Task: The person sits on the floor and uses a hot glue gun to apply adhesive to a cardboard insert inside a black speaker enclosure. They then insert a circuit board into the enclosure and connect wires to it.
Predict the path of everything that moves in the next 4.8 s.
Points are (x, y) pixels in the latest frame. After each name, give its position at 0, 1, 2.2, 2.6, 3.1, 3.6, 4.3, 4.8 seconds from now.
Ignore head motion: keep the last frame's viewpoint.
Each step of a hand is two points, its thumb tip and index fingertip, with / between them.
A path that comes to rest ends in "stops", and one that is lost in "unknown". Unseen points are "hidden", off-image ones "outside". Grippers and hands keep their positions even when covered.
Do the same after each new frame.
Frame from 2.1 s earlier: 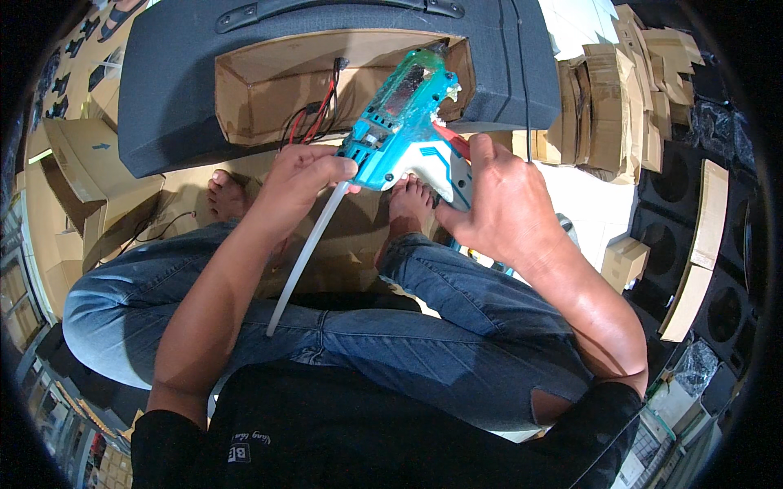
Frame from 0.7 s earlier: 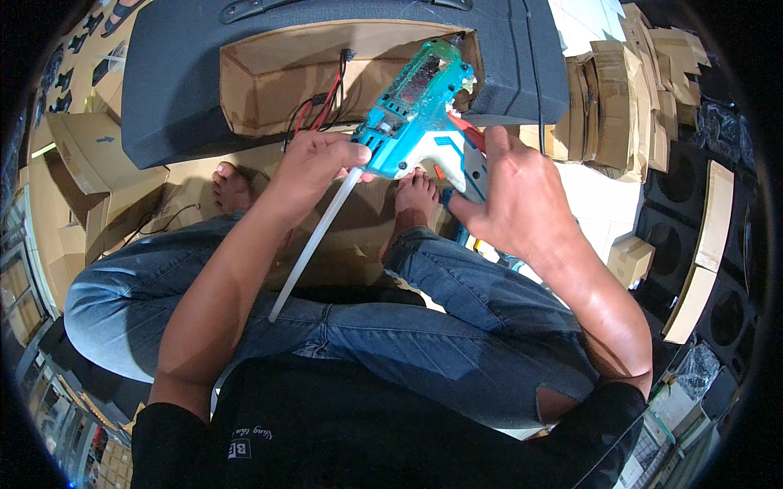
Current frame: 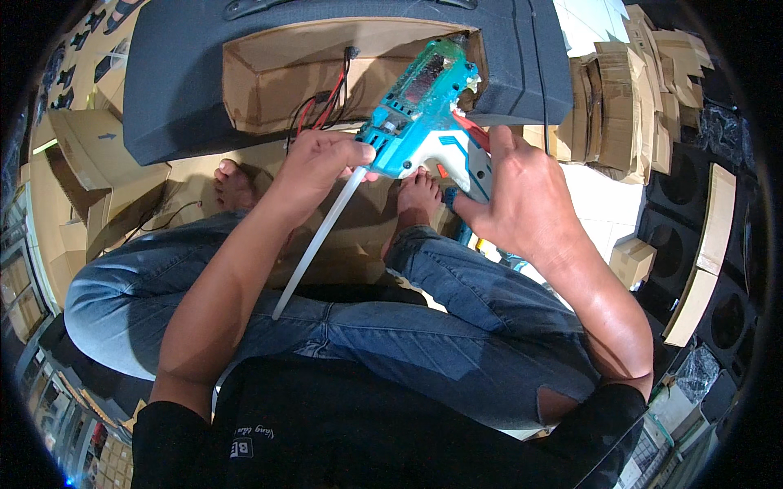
teal hot glue gun with glue stick: (418, 111) (398, 131) (317, 124) (322, 120) (318, 120) (308, 121) (307, 118) (323, 119)
left hand: (366, 150)/(373, 164) (355, 174)/(367, 187) (328, 201)/(351, 192) (331, 199)/(352, 190) (328, 201)/(348, 191) (319, 199)/(338, 188) (321, 193)/(341, 183) (336, 195)/(355, 183)
right hand: (452, 186)/(502, 157) (469, 198)/(478, 131) (413, 95)/(381, 56) (420, 93)/(386, 55) (412, 88)/(389, 62) (396, 85)/(375, 59) (411, 83)/(368, 45) (414, 85)/(389, 57)

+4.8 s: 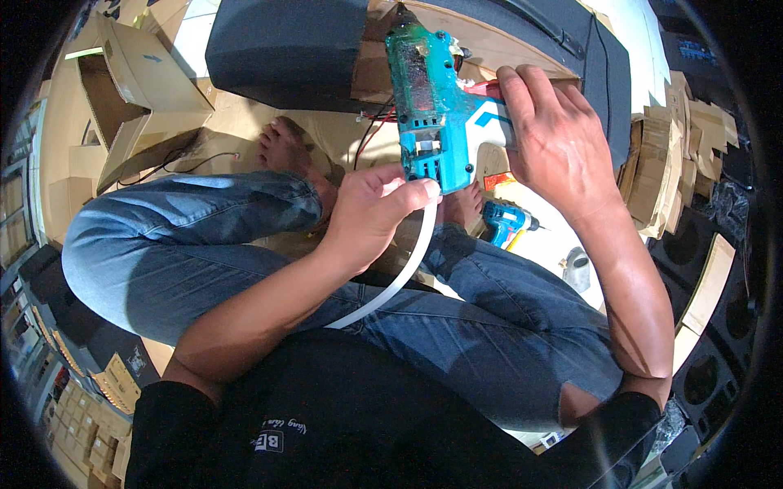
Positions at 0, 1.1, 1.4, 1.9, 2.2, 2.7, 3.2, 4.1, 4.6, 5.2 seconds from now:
teal hot glue gun with glue stick: (431, 110) (464, 122) (477, 135) (492, 148) (480, 144) (530, 97) (529, 82) (524, 82) (523, 83) (529, 75)
black speaker enclosure with handle: (422, 51) (422, 51) (422, 51) (432, 46) (436, 41) (441, 26) (441, 26) (439, 31) (435, 35) (436, 39)
left hand: (424, 186)/(437, 180) (450, 189)/(459, 189) (458, 200)/(460, 204) (327, 69)/outside (314, 53)/outside (319, 0)/outside outside outside outside (272, 4)/outside
right hand: (522, 110)/(512, 78) (547, 141)/(540, 99) (554, 165)/(551, 118) (564, 179)/(562, 127) (558, 171)/(554, 121) (610, 130)/(601, 69) (602, 117)/(597, 54) (598, 137)/(592, 55) (598, 145)/(598, 70) (594, 134)/(604, 76)

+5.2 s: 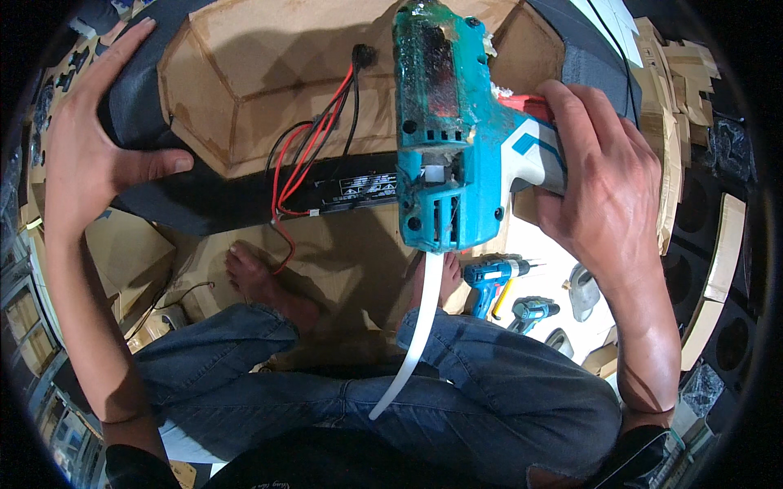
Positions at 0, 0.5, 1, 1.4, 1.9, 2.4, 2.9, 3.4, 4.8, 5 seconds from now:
teal hot glue gun with glue stick: (450, 128) (441, 128) (435, 132) (424, 132) (429, 131) (433, 130) (437, 128) (441, 128) (460, 126) (462, 123)
left hand: (150, 163)/(148, 25) (153, 163)/(149, 21) (151, 158)/(153, 13) (152, 157)/(157, 9) (153, 157)/(156, 10) (156, 163)/(160, 14) (151, 162)/(150, 23) (150, 162)/(147, 25) (152, 159)/(145, 32) (153, 158)/(145, 35)
right hand: (558, 173)/(552, 91) (558, 179)/(545, 93) (561, 184)/(542, 89) (557, 176)/(537, 84) (559, 178)/(535, 85) (559, 183)/(539, 88) (559, 181)/(539, 90) (546, 171)/(542, 93) (556, 176)/(550, 101) (564, 180)/(552, 101)

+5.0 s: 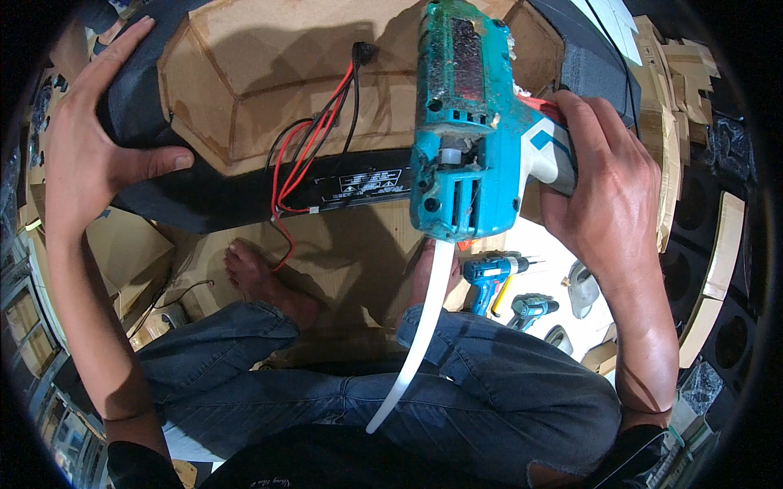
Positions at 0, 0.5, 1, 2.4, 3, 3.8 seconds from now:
right hand: (570, 178)/(561, 101) (578, 182)/(565, 103) (579, 189)/(560, 91) (571, 177)/(567, 104) (573, 184)/(570, 108) (564, 186)/(577, 117)

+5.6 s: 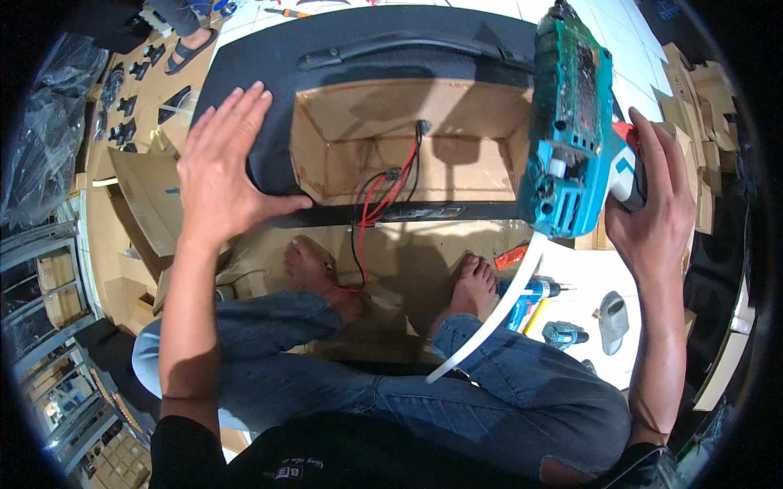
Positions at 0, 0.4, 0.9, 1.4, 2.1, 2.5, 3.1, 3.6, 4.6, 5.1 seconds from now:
teal hot glue gun with glue stick: (573, 132) (601, 129) outside (144, 19) (232, 39) (235, 42) (261, 36) (264, 30) (260, 31) (265, 23)
black speaker enclosure with handle: (398, 112) (387, 139) (397, 128) (361, 138) (340, 118) (390, 124) (384, 115) (355, 133) stops
long open cardboard box with yellow straps: (147, 208) (147, 208) (147, 208) (147, 208) (147, 208) (147, 208) (147, 208) (147, 208) (156, 206) (95, 221)
left hand: (287, 190)/(271, 92) (319, 241)/(286, 152) (348, 230)/(317, 146) (336, 199)/(312, 136) (319, 197)/(313, 145) (331, 215)/(310, 148) (339, 225)/(317, 144) (202, 288)/(201, 204) (166, 224)/(163, 231) (90, 266)/(90, 259)
right hand: (632, 192)/(634, 114) (616, 173)/(649, 106) unknown

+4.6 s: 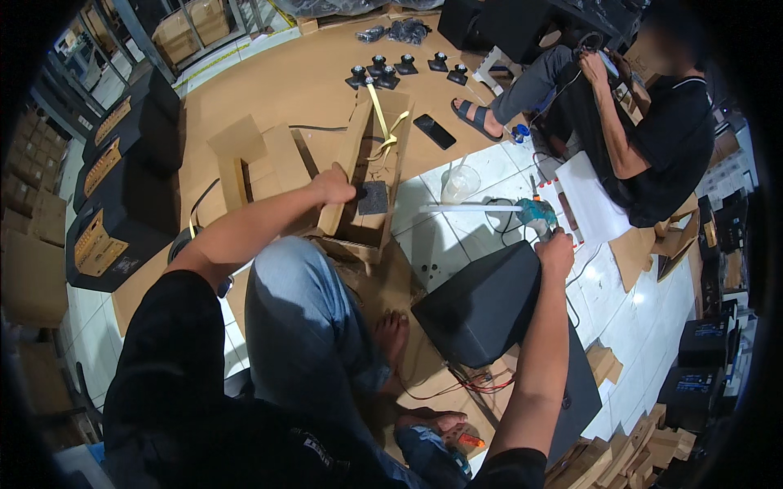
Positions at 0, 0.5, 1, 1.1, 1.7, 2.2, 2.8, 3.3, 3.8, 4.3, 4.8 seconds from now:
teal hot glue gun with glue stick: (535, 215) (540, 214) (543, 217) (546, 217) (542, 216) (541, 216) (541, 218) (538, 216) (538, 210) (428, 110) (375, 145)
long open cardboard box with yellow straps: (367, 177) (346, 117) (171, 161) (169, 176) (233, 201) (215, 200) (237, 185) stops
small open cardboard box: (259, 169) (259, 169) (259, 169) (259, 169) (259, 169) (259, 169) (259, 169) (344, 153) (352, 151) (364, 152) (364, 152)
left hand: (354, 193)/(338, 184) (282, 111)/(285, 106) (124, 165)/(129, 153) (127, 186)/(132, 173) (191, 208)/(196, 196) (179, 216)/(179, 200) (242, 175)/(240, 151) (344, 205)/(343, 198) (374, 195)/(376, 188) (360, 322)/(359, 306) (372, 316)/(389, 300)
right hand: (548, 250)/(559, 239) (546, 245)/(557, 232) (548, 248)/(561, 235) (549, 248)/(563, 236) (550, 249)/(563, 237) (547, 248)/(560, 235) (547, 250)/(561, 237) (544, 250)/(559, 234) (545, 242)/(557, 228) (466, 124)/(460, 110) (395, 137)/(390, 137)

